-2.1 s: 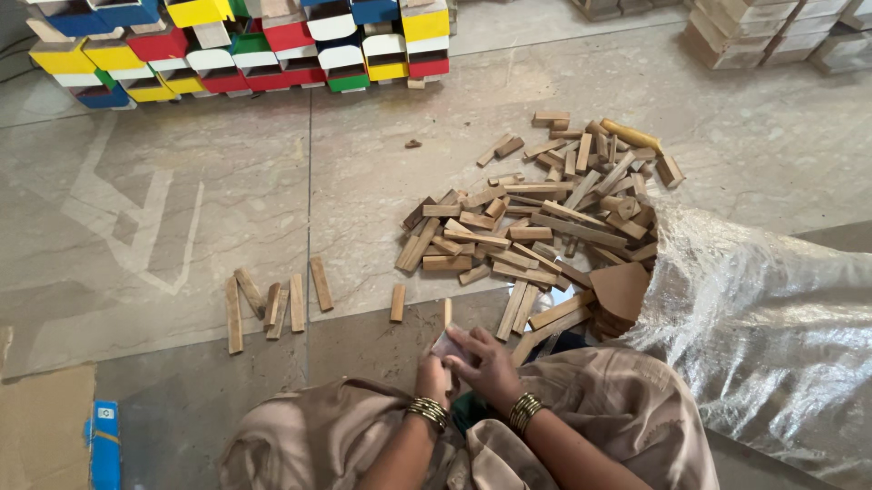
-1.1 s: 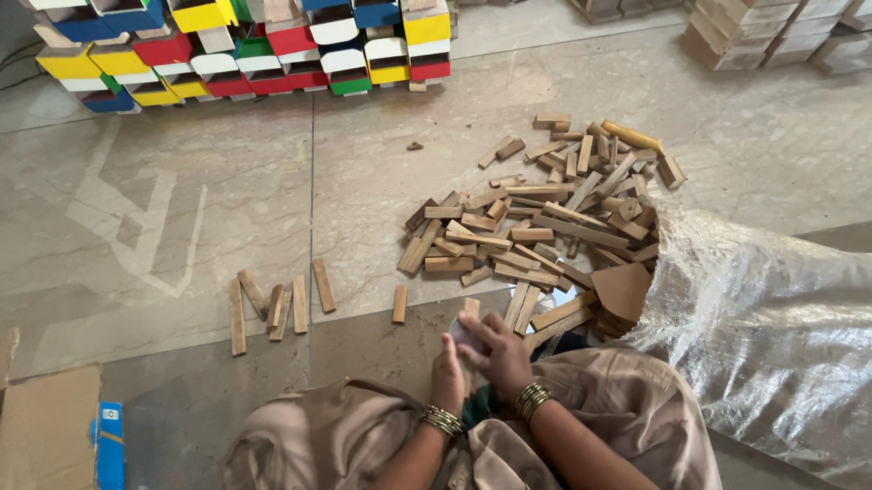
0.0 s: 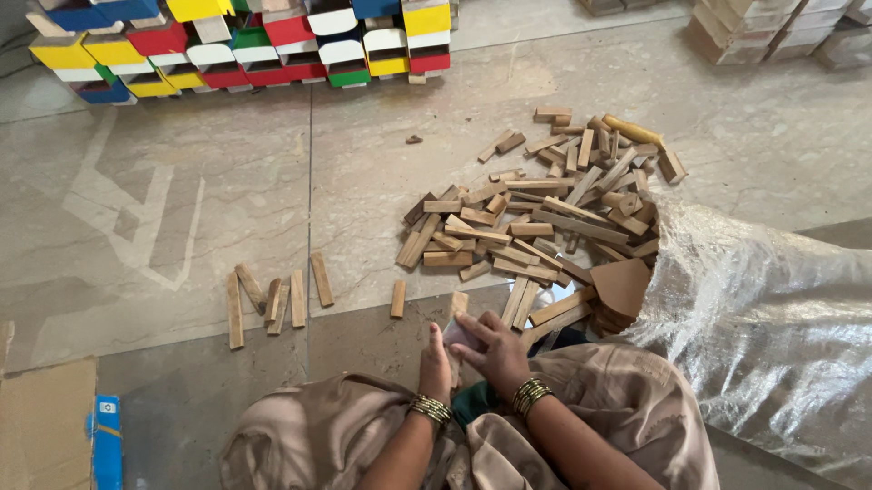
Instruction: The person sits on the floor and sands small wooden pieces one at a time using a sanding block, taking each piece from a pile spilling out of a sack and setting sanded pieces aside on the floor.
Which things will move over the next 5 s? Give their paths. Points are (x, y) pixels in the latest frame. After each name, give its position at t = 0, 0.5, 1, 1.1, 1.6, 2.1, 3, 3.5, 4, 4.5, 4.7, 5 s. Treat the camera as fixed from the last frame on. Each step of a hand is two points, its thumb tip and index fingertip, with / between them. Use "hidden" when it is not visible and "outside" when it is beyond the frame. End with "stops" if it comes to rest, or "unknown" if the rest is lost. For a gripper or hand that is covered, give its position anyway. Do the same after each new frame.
sanding block: (461, 336) (455, 342) (513, 308) (503, 305) (490, 306) (502, 304) (483, 320) (483, 321) (484, 331) (480, 329) (479, 319) (496, 314)
flat wooden slat: (456, 329) (451, 329) (476, 336) (474, 339) (489, 354) (490, 357) (479, 361) (480, 352) (488, 355) (484, 354) (471, 350) (475, 334)
left hand: (434, 322)/(457, 356) (428, 318)/(455, 348) (473, 331)/(477, 340) (469, 332)/(478, 336) (478, 343)/(485, 345) (482, 343)/(493, 344) (487, 357)/(469, 350) (484, 356)/(471, 350) (484, 366)/(479, 349) (482, 368)/(476, 350) (473, 358)/(463, 348) (474, 344)/(464, 322)
right hand: (456, 351)/(458, 317) (449, 357)/(450, 321) (519, 283)/(500, 279) (505, 294)/(498, 282) (482, 312)/(491, 287) (490, 307)/(499, 290) (480, 321)/(474, 298) (491, 317)/(476, 317) (490, 320)/(474, 336) (487, 318)/(474, 327) (484, 311)/(469, 305) (511, 294)/(485, 305)

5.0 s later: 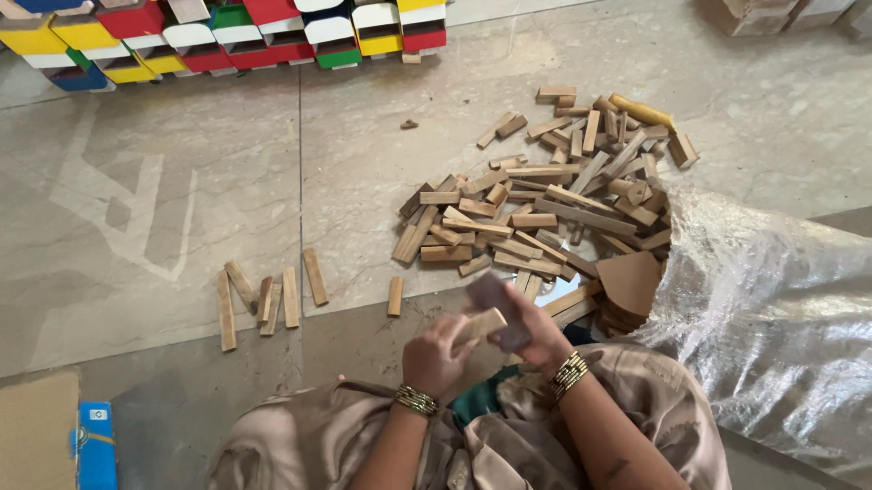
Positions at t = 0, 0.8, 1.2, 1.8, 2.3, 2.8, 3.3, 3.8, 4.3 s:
sanding block: (497, 308) (482, 301) (479, 307) (524, 297) (487, 298) (508, 296) (497, 297) (513, 309) (519, 318)
flat wooden slat: (476, 329) (468, 334) (470, 341) (473, 325) (486, 342) (497, 332) (484, 342) (476, 335) (298, 315)
left hand: (475, 340)/(464, 317) (477, 341)/(463, 330) (480, 345)/(465, 332) (481, 336)/(468, 318) (490, 348)/(485, 341) (496, 347)/(490, 327) (493, 352)/(481, 329) (479, 340)/(471, 331) (303, 287)/(272, 276)
right hand: (512, 287)/(486, 298) (464, 309)/(471, 274) (483, 300)/(479, 275) (523, 267)/(507, 290) (479, 302)/(494, 270) (508, 275)/(494, 276) (493, 297)/(499, 279) (514, 282)/(496, 293) (515, 290)/(496, 299)

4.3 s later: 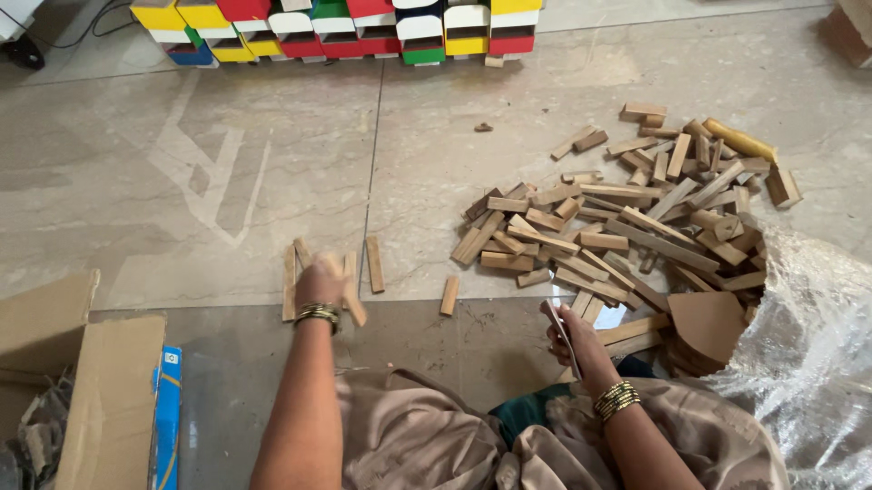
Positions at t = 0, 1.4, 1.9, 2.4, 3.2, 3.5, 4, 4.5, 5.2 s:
sanding block: (564, 338) (575, 316) (564, 314) (519, 358) (508, 327) (504, 327) (520, 318) (526, 314) (561, 322)
flat wooden slat: (349, 297) (298, 304) stops
flat wooden slat: (591, 284) (574, 291) (568, 284) (475, 320) (504, 353) (503, 345) (507, 359) (513, 358) (521, 338)
left hand: (355, 271)/(329, 256) (358, 263)/(351, 262) (400, 275)/(401, 273) (479, 313)/(504, 316) (491, 331)/(512, 355) (478, 329)/(501, 354) (478, 336)/(510, 360) (487, 339)/(514, 351) (511, 338)/(522, 338)
right hand: (564, 308)/(542, 314) (575, 320)/(578, 306) (555, 324)/(555, 302) (525, 381)/(504, 346) (512, 335)/(513, 313) (505, 338)/(506, 320) (512, 332)/(515, 312) (520, 324)/(527, 304) (568, 291)/(550, 308)

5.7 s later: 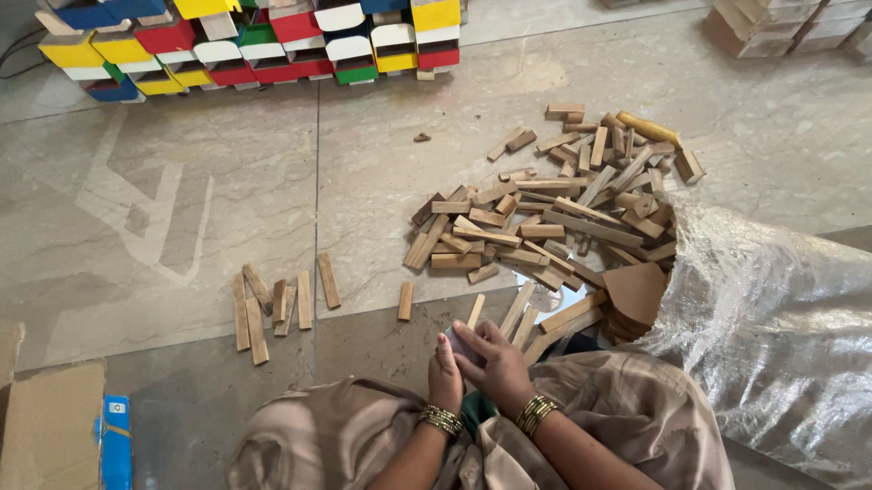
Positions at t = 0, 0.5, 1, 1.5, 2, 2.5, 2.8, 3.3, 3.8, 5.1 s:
sanding block: (461, 344) (460, 330) (460, 330) (534, 300) (485, 311) (496, 306) (466, 337) (466, 341) (520, 307) (465, 344)
flat wooden slat: (469, 327) (472, 329) (471, 327) (469, 334) (465, 345) (478, 346) (462, 324) (460, 324) (501, 341) (464, 327)
left hand: (442, 326)/(466, 334) (437, 333)/(468, 347) (435, 337)/(466, 338) (469, 342)/(473, 345) (442, 329)/(468, 337) (457, 340)/(470, 370) (443, 328)/(466, 353) (443, 331)/(461, 336) (491, 353)/(496, 346) (443, 331)/(460, 338)
right hand: (455, 354)/(454, 319) (458, 347)/(464, 311) (462, 342)/(466, 309) (544, 279)/(524, 276) (480, 321)/(491, 294) (489, 308)/(504, 289) (463, 343)/(462, 323) (458, 349)/(464, 325) (529, 285)/(519, 281) (457, 355)/(463, 327)

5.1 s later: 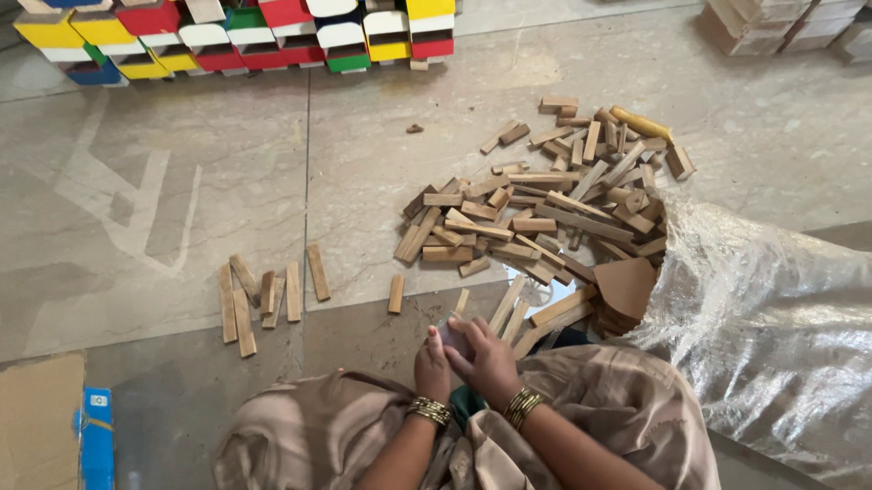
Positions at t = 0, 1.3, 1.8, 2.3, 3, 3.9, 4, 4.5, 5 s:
sanding block: (455, 338) (477, 321) (478, 318) (478, 329) (474, 315) (504, 313) (504, 313) (492, 333) (508, 302)
flat wooden slat: (455, 320) (473, 350) (472, 345) (474, 353) (468, 342) (457, 328) (453, 324) (458, 321) (469, 336)
left hand: (433, 324)/(450, 331) (485, 358)/(467, 349) (478, 355)/(463, 347) (483, 360)/(466, 352) (475, 353)/(459, 345) (462, 338)/(454, 318) (466, 330)/(453, 310) (462, 329)/(461, 310) (451, 326)/(445, 307)
right hand: (447, 349)/(454, 320) (480, 321)/(464, 319) (492, 311)/(473, 305) (487, 319)/(466, 325) (482, 307)/(466, 299) (513, 292)/(496, 281) (514, 293)/(498, 282) (485, 306)/(469, 310) (495, 316)/(483, 300)

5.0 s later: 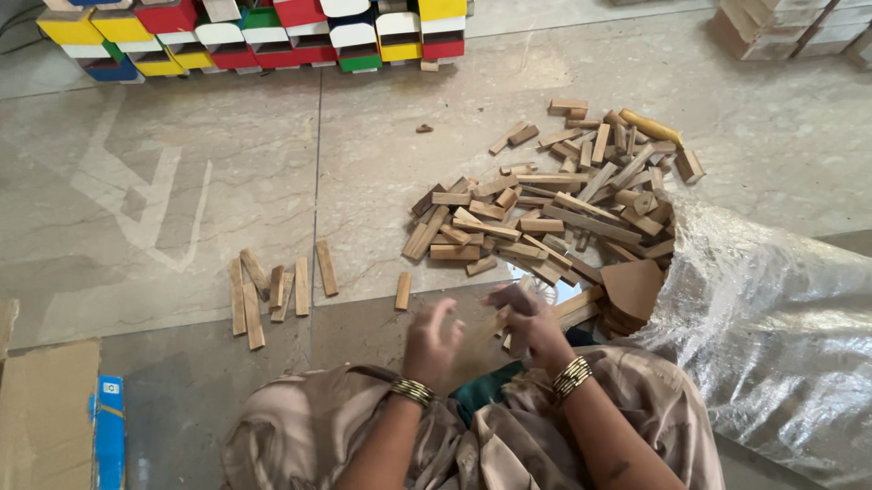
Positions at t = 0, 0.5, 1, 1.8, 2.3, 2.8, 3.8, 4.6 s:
sanding block: (514, 302) (483, 317) (493, 315) (483, 324) (479, 330) (516, 307) (488, 303) (531, 302)
left hand: (456, 325)/(451, 306) (451, 312)/(475, 347) (459, 323)/(471, 359) (461, 325)/(469, 360) (456, 325)/(474, 343) (467, 322)/(484, 335) (456, 322)/(474, 346) (492, 337)/(497, 342)
right hand: (500, 315)/(489, 299) (482, 322)/(488, 298) (480, 316)/(508, 302) (471, 322)/(502, 316) (465, 327)/(488, 322) (530, 291)/(510, 298) (482, 314)/(491, 287) (536, 275)/(527, 276)

